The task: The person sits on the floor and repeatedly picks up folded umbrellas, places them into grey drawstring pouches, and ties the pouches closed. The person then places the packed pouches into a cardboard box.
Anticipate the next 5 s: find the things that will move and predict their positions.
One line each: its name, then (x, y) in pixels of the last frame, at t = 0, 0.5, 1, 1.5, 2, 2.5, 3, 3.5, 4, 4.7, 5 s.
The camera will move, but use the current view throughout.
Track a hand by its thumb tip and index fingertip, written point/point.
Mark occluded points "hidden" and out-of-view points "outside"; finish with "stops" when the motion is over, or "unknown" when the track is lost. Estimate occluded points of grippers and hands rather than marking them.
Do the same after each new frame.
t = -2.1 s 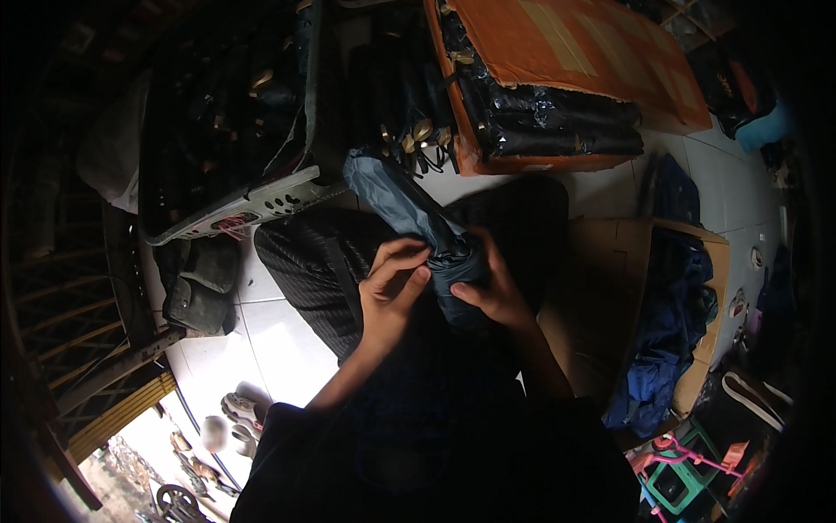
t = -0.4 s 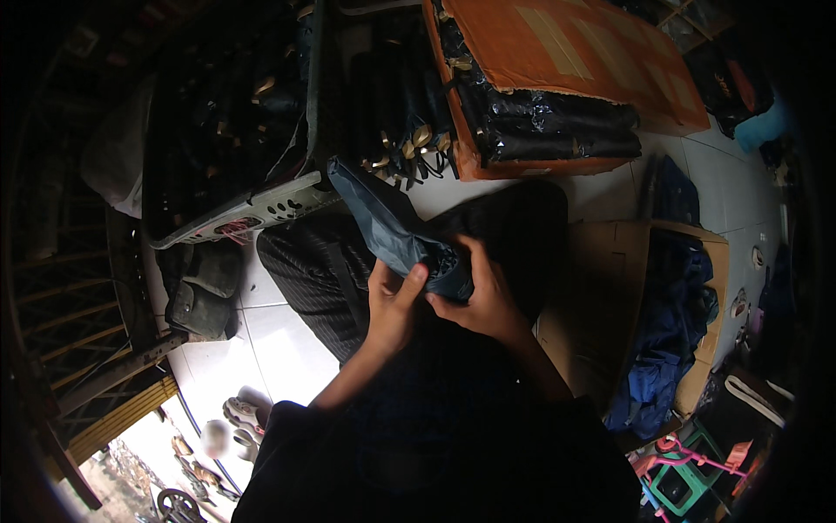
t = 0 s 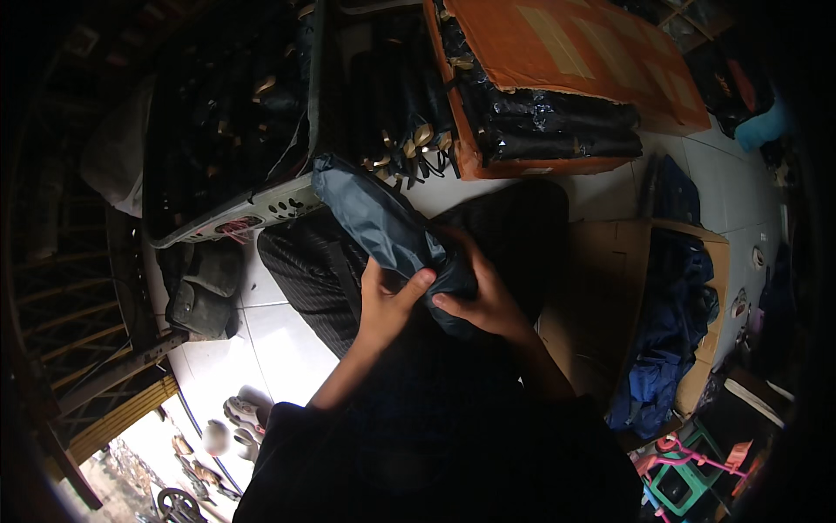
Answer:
folded dark teal umbrella: (455, 290) (464, 290) (468, 279) (455, 287) (461, 287) (468, 277) (470, 274) (468, 286) (459, 284) (430, 301) (430, 301)
grey-blue umbrella pouch: (381, 222) (407, 237) (423, 211) (421, 238) (432, 229) (402, 230) (398, 217) (390, 225) (397, 225) (405, 217) (404, 217)
left hand: (428, 270)/(414, 242) (463, 287)/(457, 272) (438, 280)/(414, 254) (409, 268)/(401, 251) (416, 258)/(416, 251) (432, 267)/(428, 264) (445, 276)/(419, 253) (448, 293)/(435, 243) (449, 290)/(444, 262) (432, 275)/(431, 259) (430, 273)/(428, 260)
right hand: (434, 303)/(439, 232) (449, 308)/(458, 236) (447, 294)/(465, 236) (450, 300)/(448, 251) (463, 301)/(454, 265) (458, 291)/(464, 247) (453, 291)/(467, 239) (449, 313)/(466, 239) (436, 307)/(453, 239) (461, 257)/(458, 247) (450, 253)/(451, 246)

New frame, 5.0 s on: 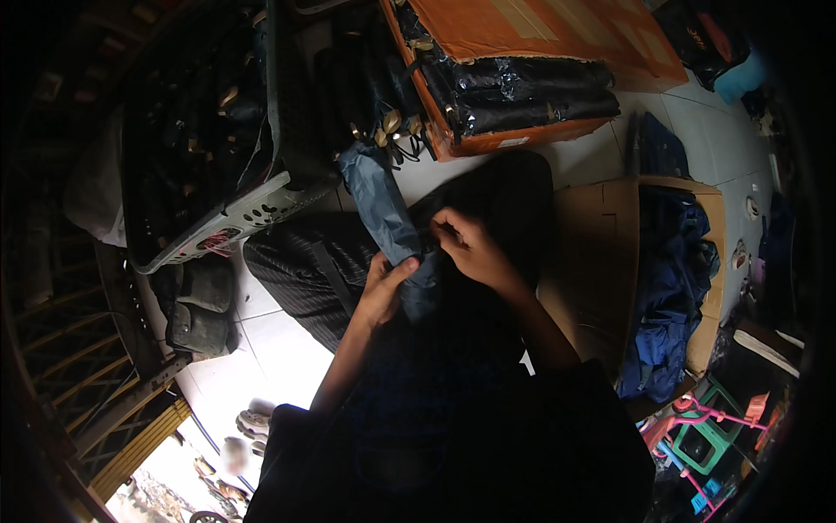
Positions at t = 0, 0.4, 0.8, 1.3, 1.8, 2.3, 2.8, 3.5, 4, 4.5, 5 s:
left hand: (415, 259)/(412, 246) (417, 255)/(413, 243) (414, 249)/(414, 243) (410, 246)/(408, 241) (405, 246)/(404, 241) (405, 245)/(405, 241) (404, 246)/(399, 242) (407, 250)/(407, 242) (406, 249)/(406, 242) (414, 259)/(409, 244) (398, 247)/(404, 240)
right hand: (433, 236)/(433, 229) (422, 231)/(426, 225) (424, 226)/(417, 220) (432, 228)/(416, 217) (430, 229)/(420, 216) (425, 225)/(427, 217) (430, 225)/(428, 219) (428, 228)/(417, 219) (426, 227)/(426, 222) (431, 239)/(431, 234) (418, 238)/(424, 236)

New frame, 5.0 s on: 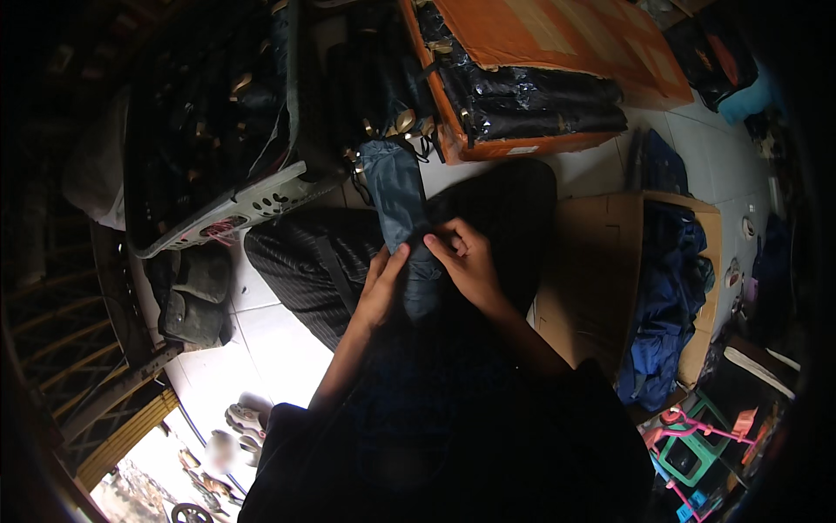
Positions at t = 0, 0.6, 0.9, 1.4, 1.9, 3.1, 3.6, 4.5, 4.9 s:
grey-blue umbrella pouch: (397, 199) (391, 200) (387, 203) (404, 201) (416, 202) (364, 224) (363, 217) (368, 198) (379, 192)
left hand: (407, 246)/(410, 240) (400, 245)/(406, 245) (405, 249)/(406, 245) (419, 258)/(412, 240) (437, 264)/(424, 244) (395, 262)/(395, 251) (406, 256)/(412, 249) (430, 276)/(432, 237) (429, 256)/(431, 236)
right hand: (427, 238)/(432, 236) (434, 248)/(432, 242) (429, 245)/(431, 238) (435, 257)/(439, 249) (438, 253)/(442, 244) (420, 282)/(412, 252) (412, 276)/(409, 248) (410, 270)/(392, 240) (427, 263)/(397, 252)

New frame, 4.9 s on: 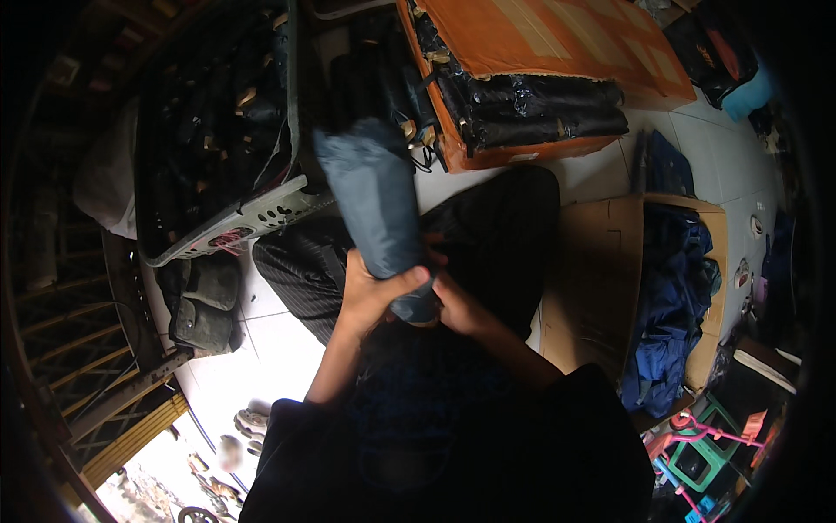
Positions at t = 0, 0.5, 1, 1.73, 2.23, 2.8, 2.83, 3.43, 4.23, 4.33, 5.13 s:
folded dark teal umbrella: (408, 285) (416, 277) (415, 277) (404, 272) (414, 238) (422, 228) (423, 227) (426, 234) (432, 231) (428, 230) (397, 246)
grey-blue umbrella pouch: (376, 204) (375, 205) (370, 211) (362, 206) (395, 164) (404, 156) (401, 158) (396, 159) (409, 174) (401, 182) (367, 203)
left hand: (424, 265)/(427, 245) (442, 264)/(442, 244) (430, 271)/(427, 237) (417, 270)/(405, 226) (396, 242)/(390, 227) (424, 241)/(386, 217) (422, 237)/(385, 216) (407, 230)/(401, 221) (406, 237)/(409, 217) (400, 239)/(402, 224) (376, 201)/(387, 200)
right hand: (425, 272)/(397, 261) (431, 262)/(412, 240) (429, 263)/(400, 257) (411, 264)/(392, 239) (407, 259)/(412, 218) (408, 253)/(444, 195) (407, 255)/(445, 196) (414, 270)/(451, 197) (427, 260)/(444, 196) (427, 256)/(440, 196) (396, 278)/(421, 214)

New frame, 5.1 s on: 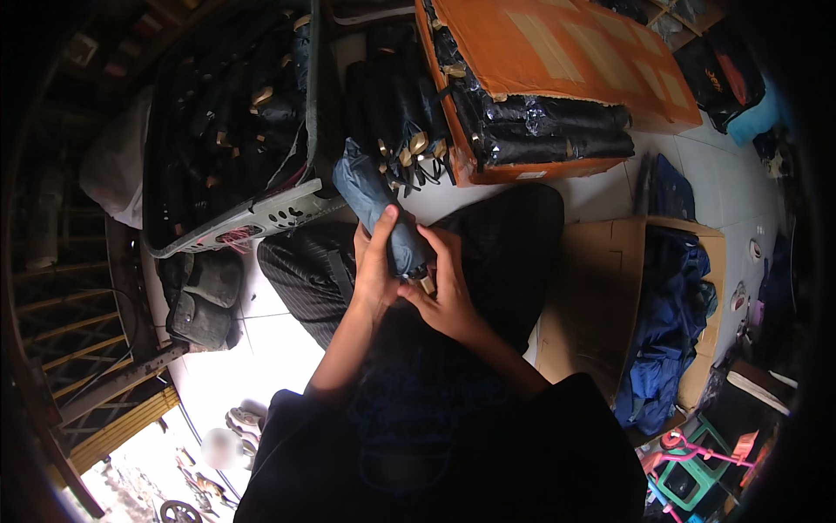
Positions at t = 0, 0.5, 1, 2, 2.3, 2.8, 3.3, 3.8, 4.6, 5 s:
folded dark teal umbrella: (405, 255) (423, 230) hidden hidden hidden hidden hidden hidden hidden hidden
grey-blue umbrella pouch: (380, 212) (406, 195) (413, 96) (418, 102) stops
grey-blue umbrella pouch: hidden hidden hidden hidden (696, 297) (720, 277) (537, 260) (437, 245) (450, 265) (433, 263)
left hand: (388, 210)/(397, 210) (402, 210)/(404, 202) (391, 244)/(404, 235) (428, 255)/(435, 248) (424, 268)/(433, 262) (428, 263)/(435, 259) (501, 293)/(496, 221) (393, 223)/(390, 213) (214, 156)/(210, 166) (215, 160)/(207, 166)
right hand: (402, 287)/(430, 225) (416, 231)/(426, 207) (407, 148)/(442, 111) (707, 261)/(708, 257) (670, 271)/(682, 251) (719, 290)/(723, 292) (550, 278)/(568, 271) (486, 272)/(500, 270) (455, 228)/(467, 234) (432, 251)/(437, 254)

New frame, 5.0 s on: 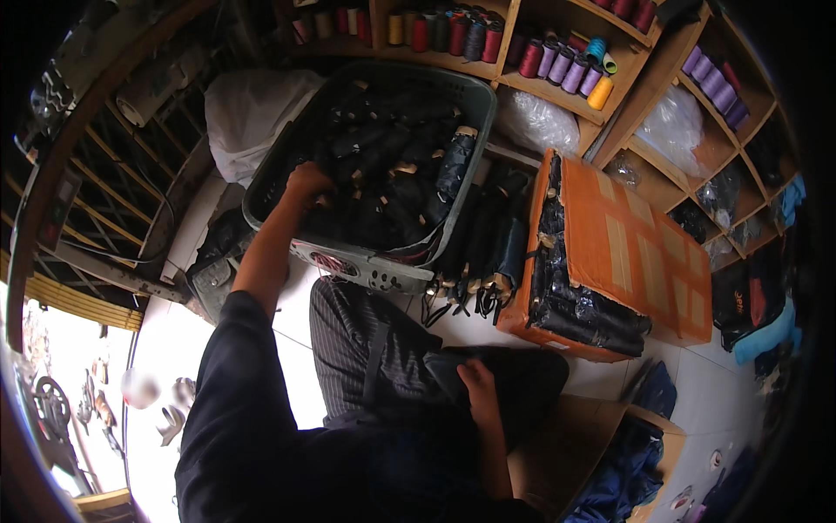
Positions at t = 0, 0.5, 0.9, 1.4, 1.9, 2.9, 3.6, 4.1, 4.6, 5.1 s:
grey-blue umbrella pouch: (451, 377) (430, 339) (436, 341) (446, 345) (446, 345) (447, 345) (468, 342) (458, 329) (452, 335) (464, 350)
folded dark teal umbrella with gold handle: hidden (314, 180) (439, 336) (489, 384) (489, 391) (455, 409) (463, 405) (456, 403) (445, 405) (449, 416)
left hand: (330, 184)/(318, 182) (300, 203)/(298, 183) (427, 374)/(432, 338) (465, 435)/(484, 390) (442, 391)/(459, 373) (439, 374)/(440, 367) (445, 389)/(453, 383) (445, 375)/(451, 367) (449, 381)/(446, 366) (457, 397)/(453, 383)
right hand: (458, 367)/(460, 371) (425, 361)/(424, 362) (480, 360)/(447, 331) (521, 366)/(486, 360) (515, 370)/(486, 367) (452, 398)/(463, 380) (460, 394)/(487, 378) (451, 392)/(484, 372) (432, 399)/(464, 385) (463, 403)/(464, 399)

